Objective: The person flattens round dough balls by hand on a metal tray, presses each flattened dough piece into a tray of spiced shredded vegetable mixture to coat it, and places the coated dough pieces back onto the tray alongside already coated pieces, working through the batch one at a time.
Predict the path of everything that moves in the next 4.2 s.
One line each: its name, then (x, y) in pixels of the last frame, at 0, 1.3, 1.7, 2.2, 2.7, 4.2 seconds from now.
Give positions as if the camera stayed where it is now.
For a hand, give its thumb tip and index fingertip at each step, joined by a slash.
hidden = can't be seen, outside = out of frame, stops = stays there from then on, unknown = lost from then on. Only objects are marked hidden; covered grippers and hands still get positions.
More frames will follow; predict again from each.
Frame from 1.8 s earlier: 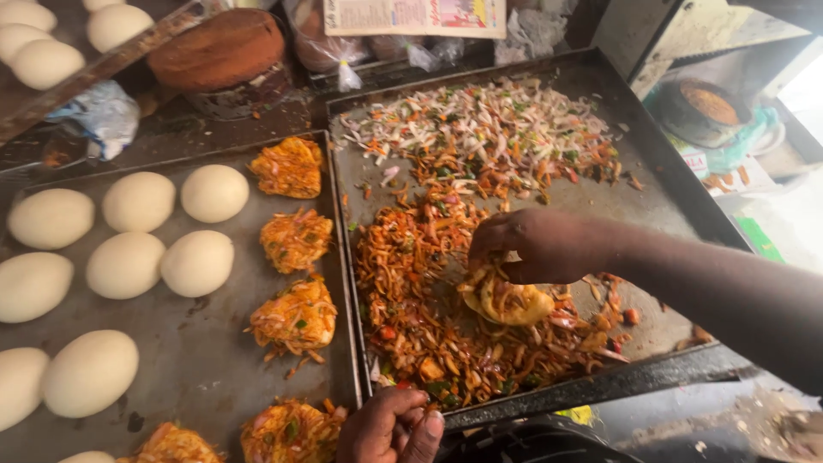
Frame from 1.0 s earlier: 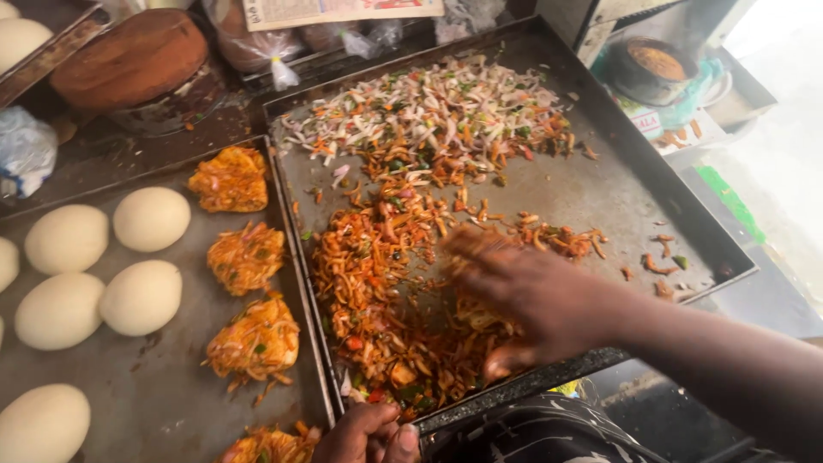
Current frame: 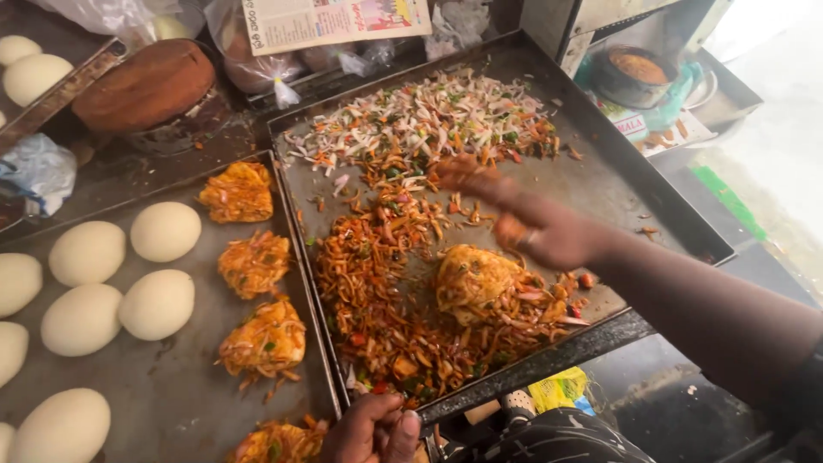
spice-coated dough piece: (478, 283) (479, 287) (476, 286) (435, 228) (161, 395) (172, 382)
left hand: (406, 416)/(390, 398) (414, 418)/(406, 407) (412, 420)/(402, 408) (417, 410)/(408, 404) (420, 414)/(410, 392) (413, 443)/(408, 414)
right hand: (494, 230)/(449, 180) (478, 259)/(467, 223) (480, 286)/(481, 257) (441, 214)/(428, 203) (130, 400)/(129, 351) (139, 312)/(156, 270)

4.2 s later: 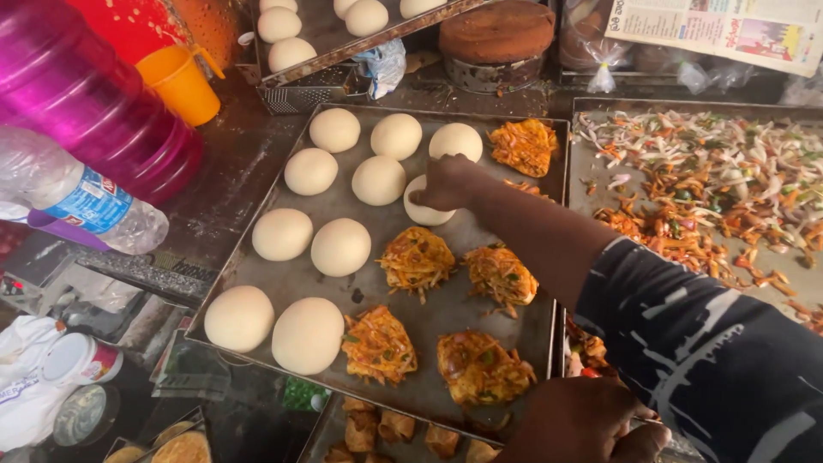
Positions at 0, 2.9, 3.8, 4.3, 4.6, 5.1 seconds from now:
round dough piece: (430, 201) outside stops
spiced shredded vegetable mixture: (637, 238) (671, 298) (702, 300) (735, 308) (772, 308) (717, 312)
right hand: (412, 199)/(431, 176) (662, 370)/(637, 335) (660, 259)/(656, 213) (759, 259)/(752, 232) (819, 249)/(808, 222) (571, 307)/(576, 278)

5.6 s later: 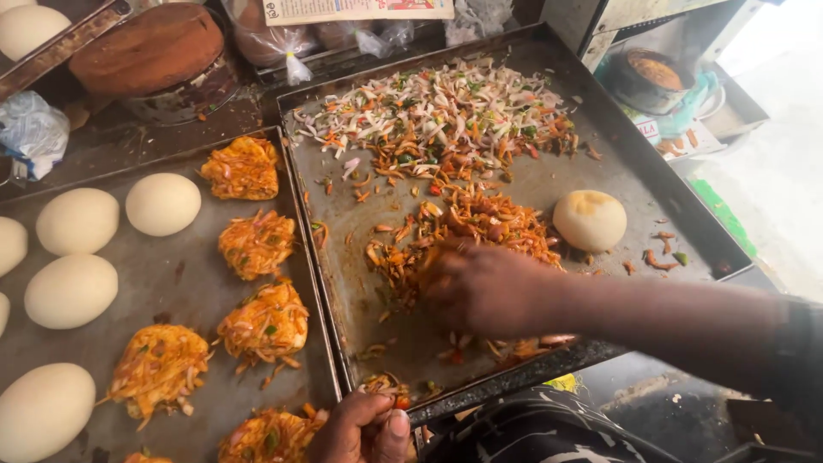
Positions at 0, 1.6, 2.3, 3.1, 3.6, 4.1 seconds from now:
round dough piece: (590, 220) (590, 220) (589, 202) (438, 251) (419, 243) (418, 244)
spiced shredded vegetable mixture: (465, 251) (466, 261) (442, 277) stops
left hand: (396, 416)/(384, 407) (407, 389)/(395, 379) (396, 406)/(381, 393) (407, 417)/(377, 392) (408, 411)/(373, 383) (409, 414)/(378, 385)
right hand: (459, 337)/(441, 326) (472, 243)/(456, 212) (594, 214)/(588, 184) (439, 336)/(374, 268) (442, 251)/(402, 187) (491, 311)/(412, 260)

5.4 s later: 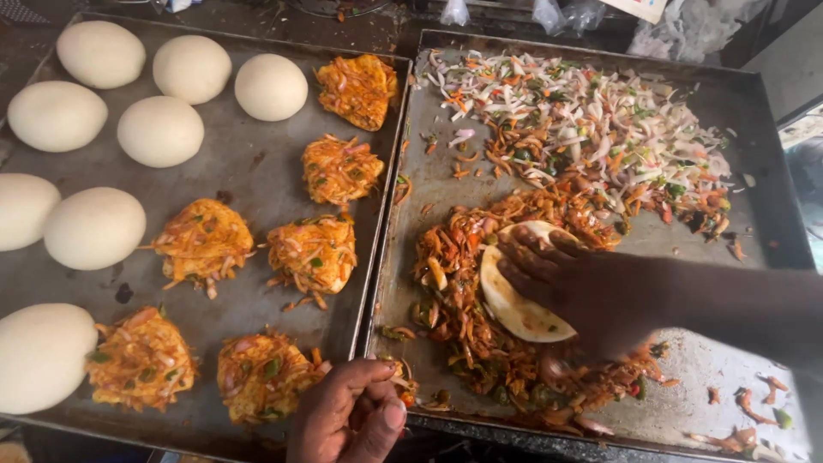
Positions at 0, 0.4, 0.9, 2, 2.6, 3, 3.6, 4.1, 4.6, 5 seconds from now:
round dough piece: (531, 283) (534, 282) (543, 296) (546, 260) (516, 274) (535, 285) (557, 293) (554, 293) (547, 291) (542, 288)
left hand: (393, 409)/(384, 372) (393, 403)/(386, 372) (392, 400)/(388, 370) (379, 401)/(379, 366) (384, 410)/(379, 370) (379, 410)/(375, 370) (378, 410)/(374, 370) (375, 414)/(369, 379) (388, 406)/(383, 370) (382, 410)/(377, 374)
right hand: (550, 364)/(508, 266) (569, 384)/(523, 286) (563, 399)/(516, 298) (596, 318)/(540, 283) (484, 347)/(456, 262) (565, 361)/(550, 260) (575, 419)/(547, 327) (560, 363)/(562, 271) (566, 377)/(539, 275) (541, 316)/(522, 286)

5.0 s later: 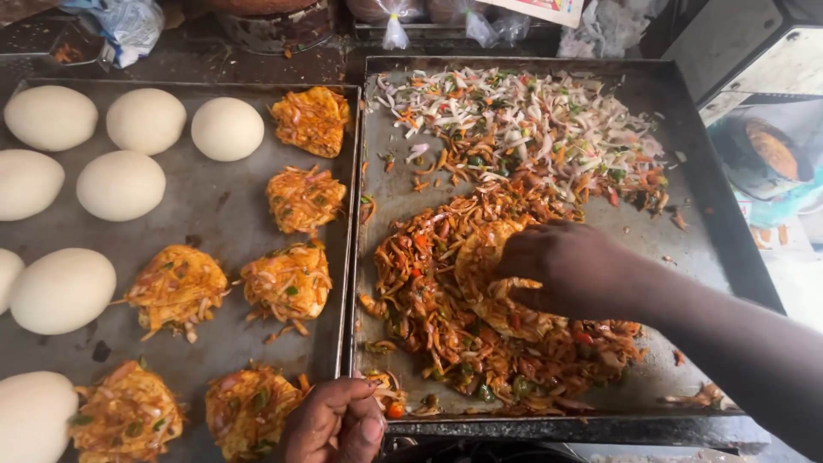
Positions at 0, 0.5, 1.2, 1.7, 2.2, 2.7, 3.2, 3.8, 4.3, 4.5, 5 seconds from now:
round dough piece: (507, 277) (517, 281) (509, 285) (497, 279) (512, 277) (516, 287) (515, 290) (493, 296) (489, 289) (485, 303) (509, 309)
left hand: (372, 425)/(361, 389) (366, 420)/(358, 384) (376, 425)/(365, 392) (366, 430)/(363, 396) (366, 424)/(354, 393) (356, 428)/(346, 394) (348, 418)/(341, 387) (363, 420)/(354, 386) (364, 423)/(355, 385) (361, 432)/(354, 392) (404, 370)/(391, 354)
right hand: (510, 303)/(489, 278) (496, 228)/(488, 197) (522, 350)/(492, 259) (495, 318)/(471, 234) (569, 381)/(536, 284) (555, 394)/(514, 323) (511, 265)/(507, 214) (505, 317)/(495, 289) (484, 329)/(476, 256) (471, 361)/(457, 273) (467, 307)/(437, 250)

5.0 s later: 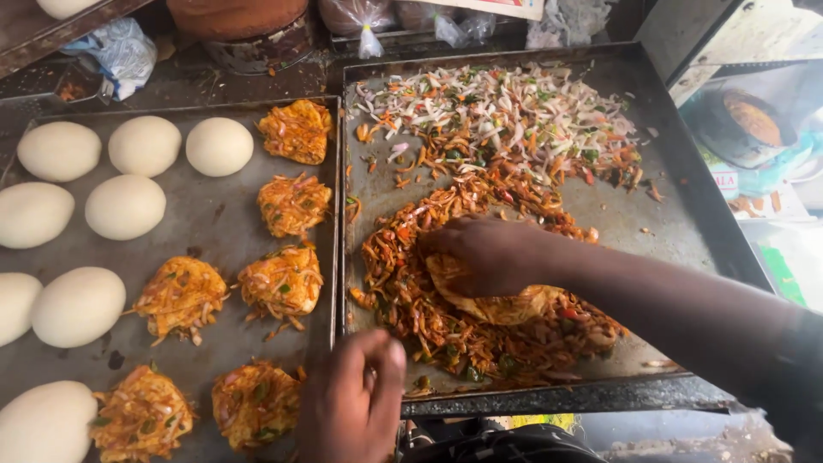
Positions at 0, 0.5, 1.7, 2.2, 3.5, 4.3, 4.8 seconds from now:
round dough piece: (489, 286) (535, 300) (524, 297) (519, 299) (512, 263) (516, 262) (530, 209)
left hand: (391, 349)/(379, 336) (344, 216)/(344, 220) (344, 214)/(341, 215) stops
right hand: (449, 287)/(418, 237) (569, 311)/(537, 272) (517, 262)/(490, 220) (519, 299)/(514, 274) (495, 259)/(479, 237) (507, 271)/(473, 223) (528, 236)/(522, 211)

